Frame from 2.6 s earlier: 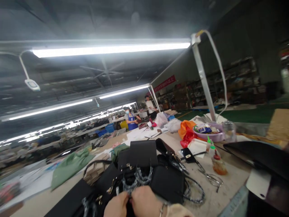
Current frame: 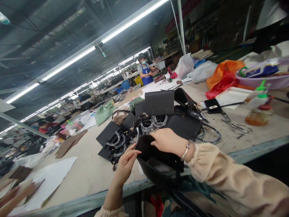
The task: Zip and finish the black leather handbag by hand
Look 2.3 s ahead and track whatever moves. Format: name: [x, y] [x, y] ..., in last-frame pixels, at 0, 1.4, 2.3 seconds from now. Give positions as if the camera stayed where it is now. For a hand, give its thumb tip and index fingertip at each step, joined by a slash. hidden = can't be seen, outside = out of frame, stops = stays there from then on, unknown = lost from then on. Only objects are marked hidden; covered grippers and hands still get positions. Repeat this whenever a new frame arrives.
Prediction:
black leather handbag with wrapped handles: [159, 164] [139, 161] [146, 157]
left hand: [137, 154]/[141, 153] [126, 148]/[127, 156] [165, 190]/[165, 191]
right hand: [152, 143]/[154, 138] [144, 156]/[146, 151] [155, 168]/[155, 152]

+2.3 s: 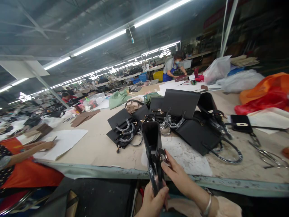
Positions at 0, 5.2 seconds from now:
black leather handbag with wrapped handles: [154, 151] [162, 159]
left hand: [169, 188]/[167, 188] [145, 143]/[148, 134]
right hand: [162, 164]/[164, 149] [169, 175]/[170, 176]

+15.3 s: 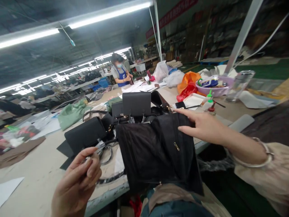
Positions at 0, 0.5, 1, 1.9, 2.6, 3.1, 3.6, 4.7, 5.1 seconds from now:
black handbag with zip-pocket lining: [156, 154] [144, 151] [129, 145] [132, 157] [138, 148] [137, 147] [134, 153] [134, 169] [137, 169]
left hand: [90, 154]/[93, 142] [105, 157]/[103, 152] [143, 152]/[144, 144] [135, 136]/[133, 132] [149, 147]/[151, 141] [125, 149]/[121, 143] [122, 150]/[124, 141] [128, 154]/[129, 148] [130, 155]/[131, 150]
right hand: [179, 125]/[174, 110] [166, 132]/[158, 117] [148, 143]/[132, 130] [156, 171]/[146, 161] [162, 177]/[151, 160] [158, 181]/[145, 164] [140, 202]/[125, 180] [130, 152]/[128, 151] [130, 153]/[132, 155]

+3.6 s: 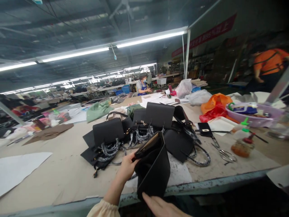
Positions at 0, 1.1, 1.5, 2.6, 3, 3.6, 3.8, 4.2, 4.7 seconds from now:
black handbag with zip-pocket lining: [153, 166] [154, 182] [157, 183] [159, 186] [160, 186] [160, 186] [159, 187] [159, 185] [161, 183]
left hand: [142, 158]/[144, 150] [149, 164]/[150, 158] [150, 166]/[152, 161] [151, 168]/[153, 162] [152, 168]/[154, 162] [152, 168]/[154, 162] [152, 167]/[153, 161] stops
right hand: outside/[140, 192] [153, 163]/[151, 160] [152, 163]/[153, 167] [153, 163]/[152, 164] [156, 163]/[153, 164] [158, 164]/[155, 164] [158, 166]/[158, 163] [159, 163]/[162, 166] [161, 158]/[165, 162]

